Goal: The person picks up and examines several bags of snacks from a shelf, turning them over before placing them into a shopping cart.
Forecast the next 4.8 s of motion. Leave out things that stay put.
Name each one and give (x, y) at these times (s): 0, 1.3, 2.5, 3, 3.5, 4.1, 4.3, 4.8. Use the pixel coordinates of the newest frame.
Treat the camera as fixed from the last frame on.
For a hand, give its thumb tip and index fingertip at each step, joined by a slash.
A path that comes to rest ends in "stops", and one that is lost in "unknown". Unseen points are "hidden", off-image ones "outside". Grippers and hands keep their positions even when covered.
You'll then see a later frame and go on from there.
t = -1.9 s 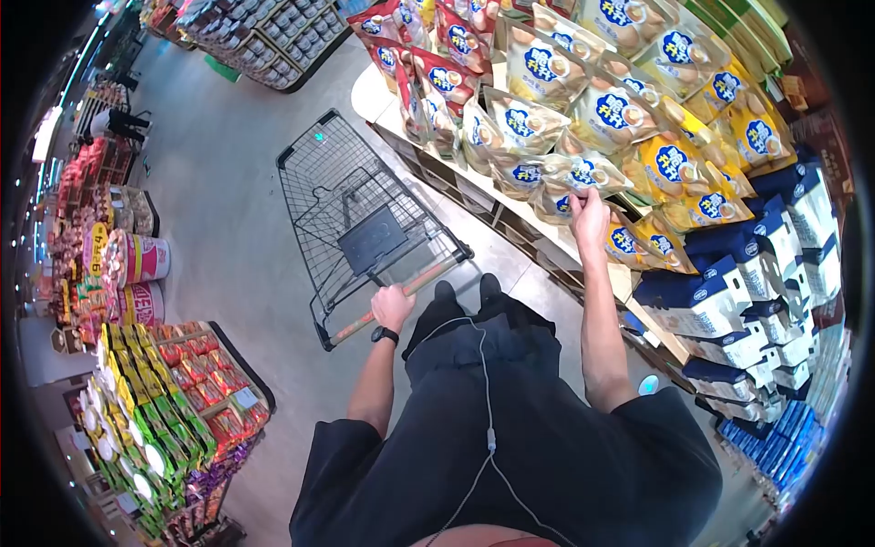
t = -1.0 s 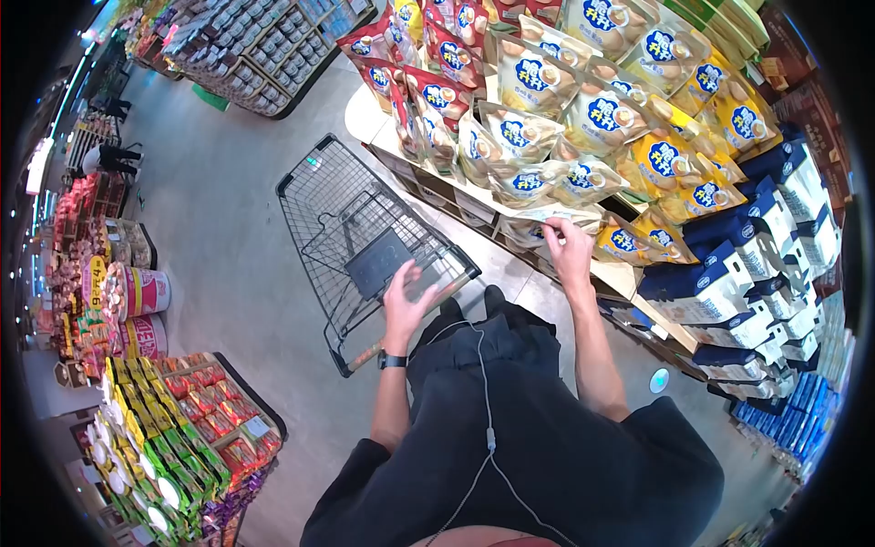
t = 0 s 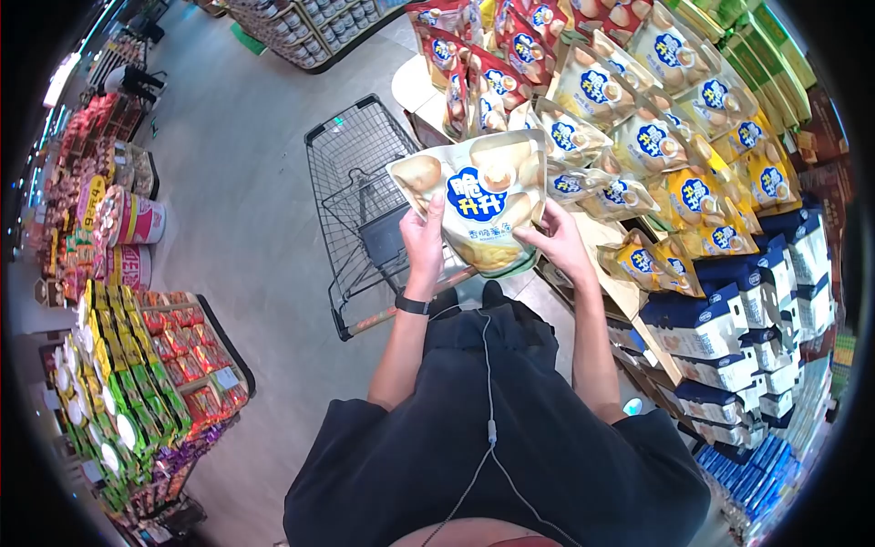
beige snack bag with blue logo: (479, 200) (393, 224) (333, 245) stops
beige snack bag with blue logo: (569, 185) (569, 185) (569, 185) (569, 185) (556, 188) (549, 222) (543, 223) (490, 223)
left hand: (437, 195)/(444, 192) (390, 241)/(365, 228) (333, 258)/(341, 257) (346, 269)/(359, 272) (446, 242)/(451, 235) (518, 251)/(492, 188) (530, 240)/(527, 199) (456, 215)/(459, 208)
right hand: (519, 231)/(521, 196) (488, 258)/(488, 250) (504, 272)/(508, 263) (586, 211)/(595, 200) (574, 186)/(581, 174) (574, 221)/(573, 214) (562, 232)/(563, 221) (524, 215)/(538, 186)

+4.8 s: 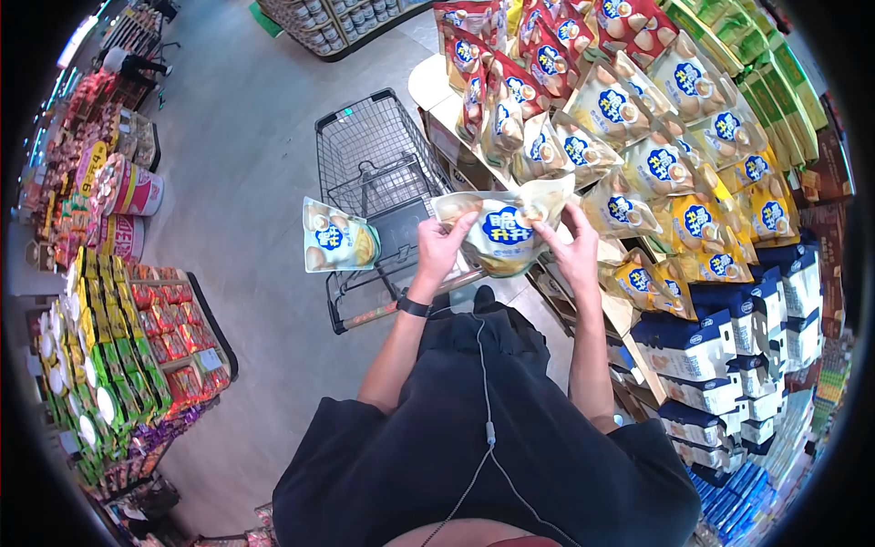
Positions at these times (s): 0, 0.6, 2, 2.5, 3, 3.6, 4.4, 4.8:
beige snack bag with blue logo: (503, 228) (355, 212) (380, 220) stops
beige snack bag with blue logo: (621, 211) (621, 211) (620, 207) (611, 212) (562, 244) (527, 220) (391, 213) (394, 219)
left hand: (472, 217)/(474, 211) (332, 238)/(331, 233) (432, 237)/(423, 226) (434, 244)/(433, 235) (535, 253)/(525, 208) (492, 230)/(502, 217) (374, 224)/(365, 223) (381, 229)/(378, 237)
right hand: (538, 224)/(554, 197) (514, 250)/(516, 241) (630, 207)/(655, 192) (627, 213)/(632, 214) (581, 243)/(583, 238) (546, 221)/(585, 186) (543, 272)/(549, 260) (554, 294)/(561, 283)

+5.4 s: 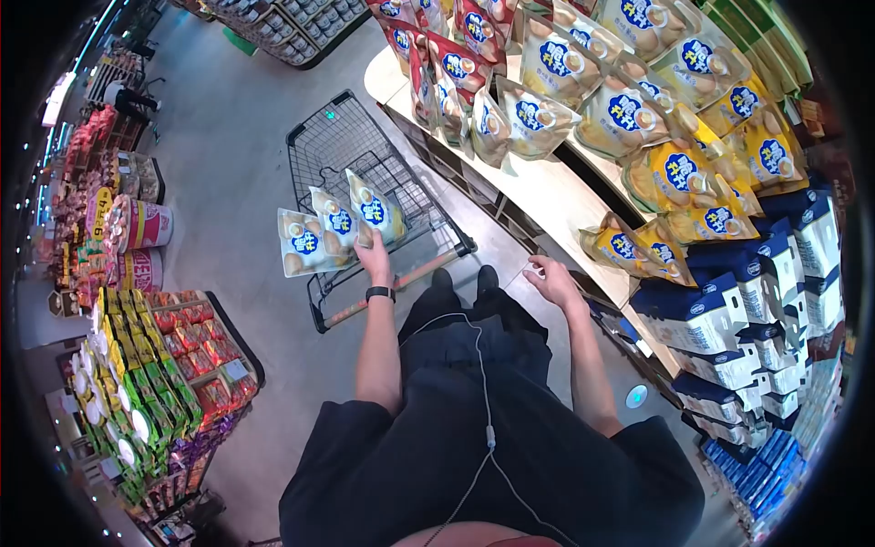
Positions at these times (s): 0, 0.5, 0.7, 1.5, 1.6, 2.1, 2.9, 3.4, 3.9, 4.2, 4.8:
beige snack bag with blue logo: (338, 222) (338, 222) (338, 222) (338, 222) (338, 222) (338, 222) (338, 222) (338, 222) (344, 222) (345, 223) (443, 234)
beige snack bag with blue logo: (376, 211) (374, 210) (365, 214) (360, 258) (335, 286) (558, 191) (567, 158) stops
left hand: (376, 230)/(359, 235) (378, 241)/(355, 241) (371, 232)/(357, 228) (398, 228)/(406, 220) (432, 227)/(440, 220) (452, 230)/(448, 207) (431, 236)/(431, 223) (363, 226)/(352, 227) (349, 236)/(317, 231) (332, 239)/(325, 231) (403, 222)/(408, 206)
right hand: (526, 274)/(532, 260) (518, 277)/(524, 264) (510, 271)/(517, 259) (471, 255)/(497, 210) (488, 252)/(499, 224) (593, 195)/(601, 194) (589, 171)/(607, 184) (574, 183)/(567, 186) (576, 182)/(578, 181) (528, 228)/(524, 227) (470, 237)/(481, 197)

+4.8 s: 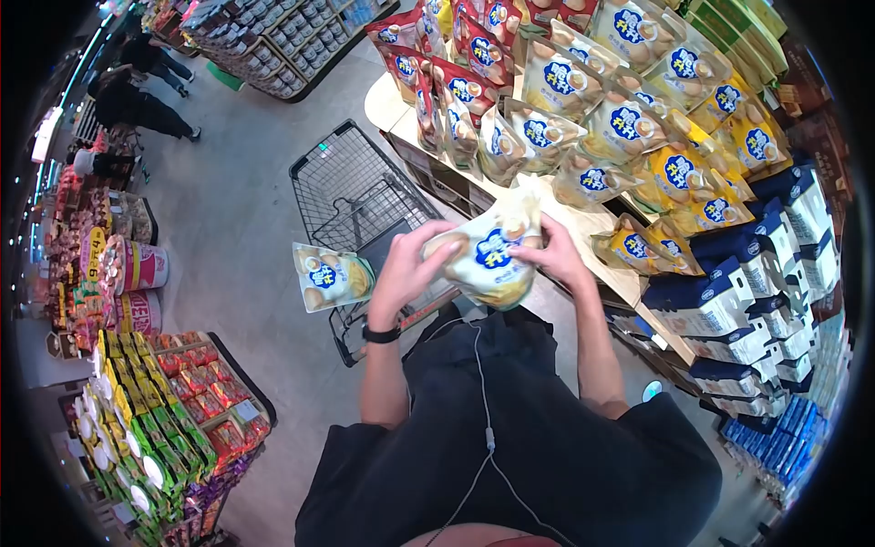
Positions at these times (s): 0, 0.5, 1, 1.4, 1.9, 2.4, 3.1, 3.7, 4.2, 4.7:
beige snack bag with blue logo: (330, 278) (330, 278) (330, 278) (330, 274) (336, 273) (379, 251) (611, 221) (615, 220) (600, 206) (590, 218)
beige snack bag with blue logo: (492, 252) (569, 201) (554, 173) stops
left hand: (455, 243)/(456, 228) (438, 238)/(428, 216) (383, 271)/(373, 259) (348, 283)/(328, 282) (331, 287)/(322, 294) (347, 256)/(344, 247) (462, 255)/(443, 221) (453, 265)/(441, 239) (466, 269)/(457, 246) (447, 276)/(438, 260)
right hand: (511, 253)/(514, 215) (576, 214)/(584, 214) (559, 184)/(567, 190) (552, 197)/(571, 199) (552, 297)/(552, 296) (515, 258)/(521, 237) (612, 243)/(624, 241) (612, 239)/(622, 240) (598, 224)/(612, 223) (586, 235)/(599, 236)

